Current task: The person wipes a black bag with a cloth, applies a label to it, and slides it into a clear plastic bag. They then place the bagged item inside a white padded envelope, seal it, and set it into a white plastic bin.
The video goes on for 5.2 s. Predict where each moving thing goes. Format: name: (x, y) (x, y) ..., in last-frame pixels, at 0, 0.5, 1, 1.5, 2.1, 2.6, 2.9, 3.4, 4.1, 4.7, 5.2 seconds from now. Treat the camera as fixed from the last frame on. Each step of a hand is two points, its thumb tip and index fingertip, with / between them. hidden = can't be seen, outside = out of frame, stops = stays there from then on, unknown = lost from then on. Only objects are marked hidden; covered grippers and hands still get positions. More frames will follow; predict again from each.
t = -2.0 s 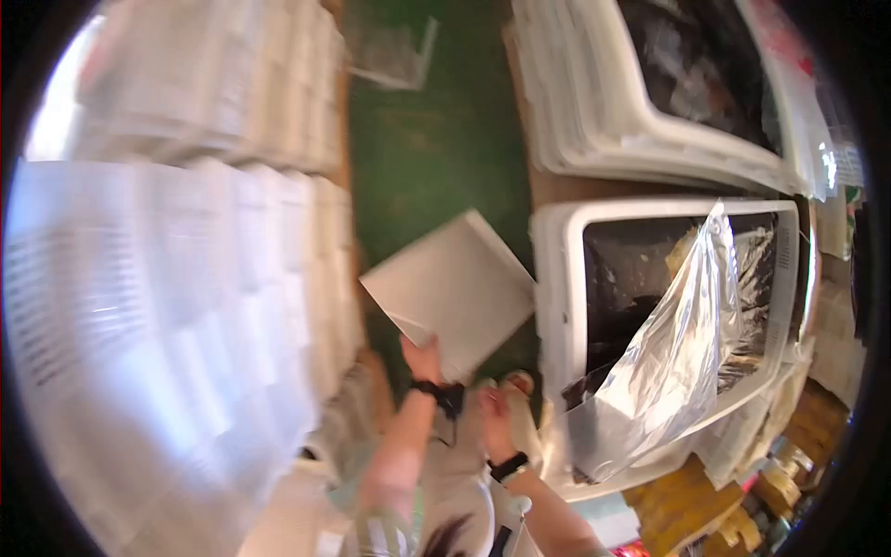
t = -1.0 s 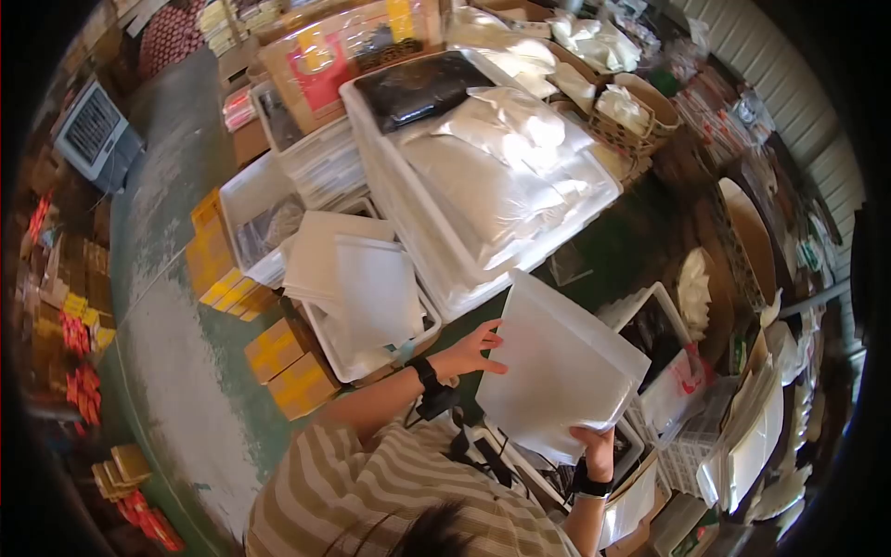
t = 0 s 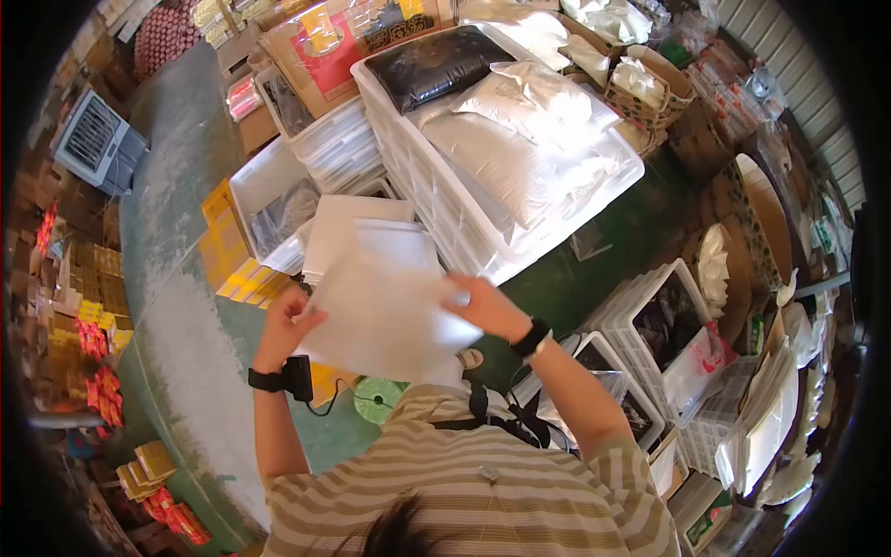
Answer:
white padded envelope: (390, 317) (398, 276) (403, 282) (407, 247) (395, 273) hidden hidden hidden hidden hidden hidden
clear plastic zip bag: (599, 390) (599, 390) (599, 390) (599, 390) (599, 390) (599, 390) (599, 390) (618, 421) (663, 462) (640, 448) (644, 452)
left hand: (317, 319)/(313, 297) (374, 273)/(360, 263) (374, 279)/(358, 271) (405, 242)/(386, 236) (386, 266)/(349, 259) (532, 358)/(529, 352) (573, 386)/(580, 370) (619, 408)/(628, 415) (651, 427)/(651, 444) (619, 451)/(622, 449) (628, 452)/(629, 451)
right hand: (448, 304)/(442, 286) (513, 345)/(513, 341) (550, 397)/(547, 395) (542, 378)/(538, 379) (531, 430)/(535, 426) (550, 439)/(550, 438) (570, 444)/(571, 453) (614, 446)/(604, 443) (647, 485)/(646, 480) (623, 448)/(618, 450) (626, 449)/(624, 450)

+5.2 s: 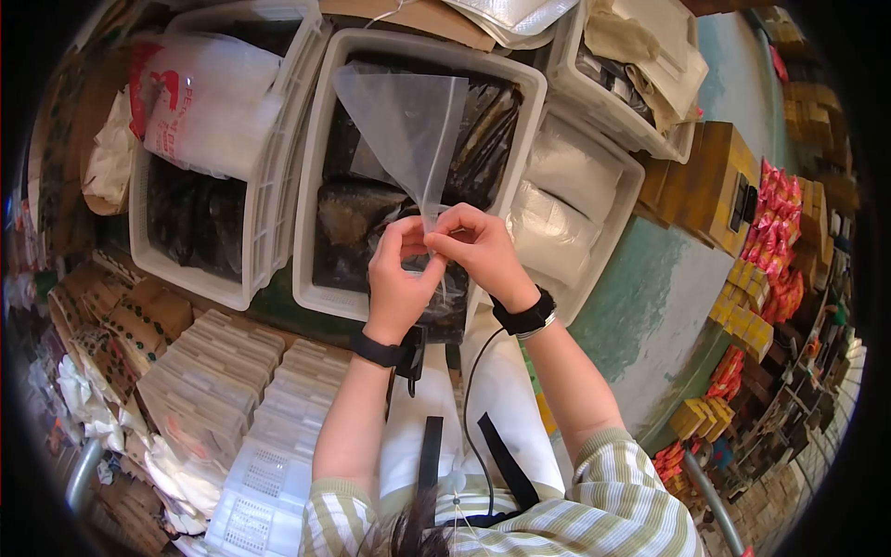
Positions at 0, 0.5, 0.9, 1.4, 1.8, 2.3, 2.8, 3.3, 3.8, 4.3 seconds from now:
clear plastic zip bag: (411, 146) (439, 143) (448, 153) (436, 151) (452, 192) (435, 186) (409, 150) (409, 139) (414, 136) (419, 141)
left hand: (436, 239)/(431, 233) (430, 246)/(425, 245) (414, 237)/(412, 241) (442, 217)/(439, 184) (403, 201)/(410, 147) (420, 153)/(415, 152) (284, 164)/(283, 157) (321, 213)/(309, 200) (358, 188)/(349, 196) (373, 212)/(361, 218)
right hand: (432, 239)/(437, 238) (439, 240)/(439, 241) (458, 235)/(459, 235) (469, 228)/(472, 220) (525, 224)/(519, 209) (496, 248)/(484, 216) (547, 191)/(543, 173) (504, 184)/(508, 176) (479, 190)/(485, 190) (480, 201)/(486, 201)

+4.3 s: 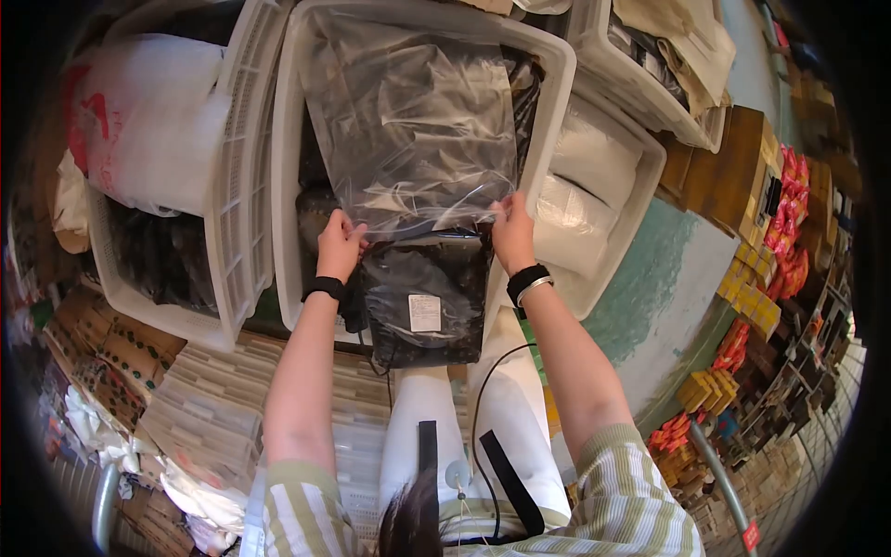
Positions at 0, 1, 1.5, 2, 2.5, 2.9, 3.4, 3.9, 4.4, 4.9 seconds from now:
clear plastic zip bag: (415, 128) (419, 143) (404, 152) (409, 166) (406, 176) (419, 227) (421, 270) (424, 307) (430, 352) (429, 439)
black bag with white label: (426, 299) (426, 299) (426, 299) (415, 290) (420, 300) (428, 336) (434, 349) (434, 344) (424, 350) (424, 392)
left hand: (365, 224)/(351, 232) (346, 236)/(358, 243) (344, 260)/(355, 256) (346, 271)/(354, 266) (350, 281)/(361, 272) (367, 340)/(374, 335) (383, 379)/(393, 372) (378, 411)/(395, 411) (380, 460)/(391, 470) (340, 515)/(350, 528)
right hand: (497, 203)/(504, 202) (516, 217)/(503, 221) (500, 224)/(486, 226) (482, 261)/(475, 260) (489, 264)/(481, 261) (496, 312)/(488, 318) (501, 351)/(495, 360) (515, 388)/(509, 401) (531, 444)/(519, 450) (560, 489)/(554, 499)

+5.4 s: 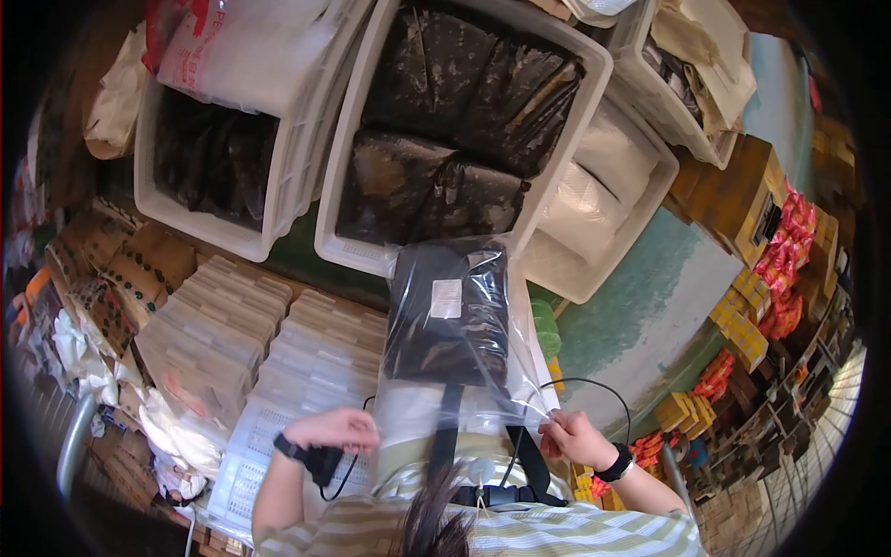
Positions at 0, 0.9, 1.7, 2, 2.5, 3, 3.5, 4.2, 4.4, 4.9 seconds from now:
clear plastic zip bag: (448, 337) (450, 328) (453, 334) (448, 328) (442, 349) (446, 368) (420, 369) (438, 387) (450, 393) (448, 393)
black bag with white label: (447, 312) (450, 306) (451, 311) (446, 308) (440, 335) (442, 356) (415, 355) (425, 375) (438, 387) (436, 388)
left hand: (373, 430)/(373, 438) (428, 301)/(408, 280) (413, 309)/(414, 312) (396, 341)/(406, 350) (383, 374)/(396, 379) (377, 386)/(361, 400) (321, 382)/(321, 355) (340, 413)/(336, 410) (350, 423)/(347, 426) (355, 409)/(346, 414)
right hand: (545, 426)/(544, 437) (487, 329)/(487, 320) (487, 356)/(495, 325) (486, 376)/(492, 339) (520, 397)/(501, 370) (531, 413)/(514, 393) (521, 432)/(513, 388) (550, 419)/(542, 413) stops

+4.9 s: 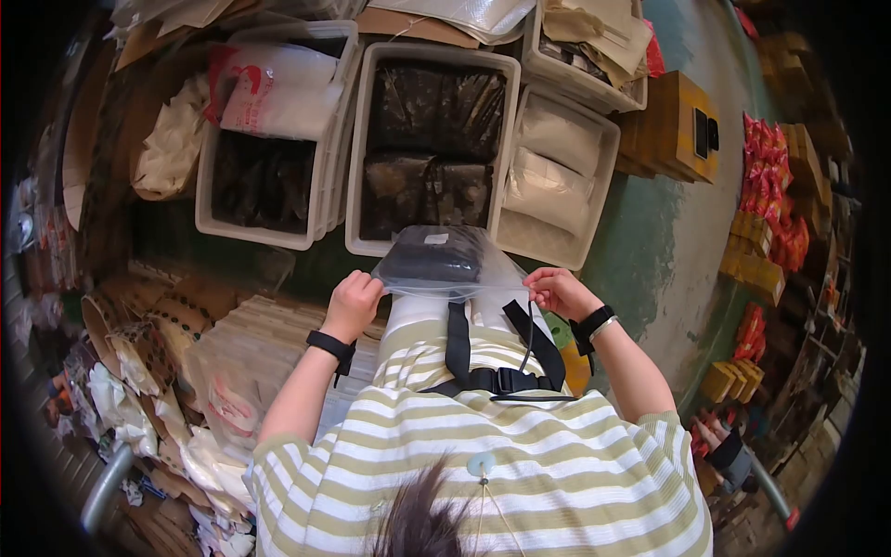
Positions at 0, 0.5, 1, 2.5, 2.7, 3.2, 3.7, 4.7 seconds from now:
left hand: (382, 293)/(375, 292) (363, 292)/(363, 291) (389, 302)/(388, 299) (394, 295)/(395, 294) unknown
right hand: (534, 288)/(527, 284) (533, 287)/(527, 283) (533, 295)/(526, 293) (527, 303)/(527, 302) (528, 302)/(528, 300) (527, 302)/(527, 300) (504, 308)/(508, 304) (513, 317)/(513, 320)

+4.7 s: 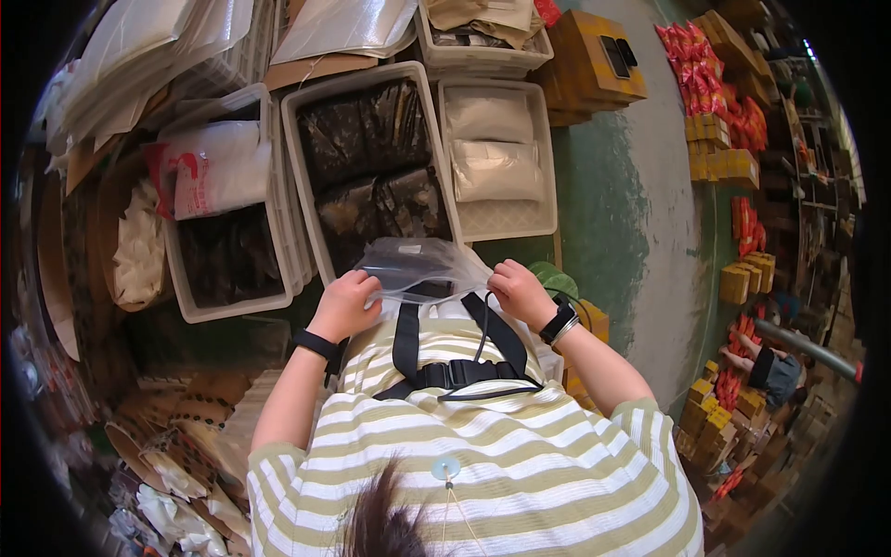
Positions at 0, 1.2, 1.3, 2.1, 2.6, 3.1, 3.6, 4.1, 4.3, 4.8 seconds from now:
clear plastic zip bag: (420, 272) (410, 266) (410, 266) (431, 267) (423, 267) (406, 268) (389, 269) (382, 259) stops
black bag with white label: (411, 267) (410, 262) (410, 262) (426, 262) (416, 261) (406, 262) (390, 262) (373, 253) stops
left hand: (378, 299)/(375, 290) (474, 285)/(476, 279) (472, 285)/(475, 278) (418, 296)/(416, 279) (399, 294)/(398, 286) (361, 295)/(357, 287) (342, 288)/(334, 286) (332, 290)/(329, 286) (340, 285)/(339, 283) (345, 283)/(344, 282)
right hand: (495, 289)/(496, 291) (492, 283)/(489, 279) (493, 282)/(491, 280) (490, 285)/(490, 284) (483, 287)/(485, 280) (449, 286)/(445, 280) (432, 302)/(417, 288) (368, 291)/(354, 282) (369, 288)/(358, 283) (367, 285)/(367, 281)

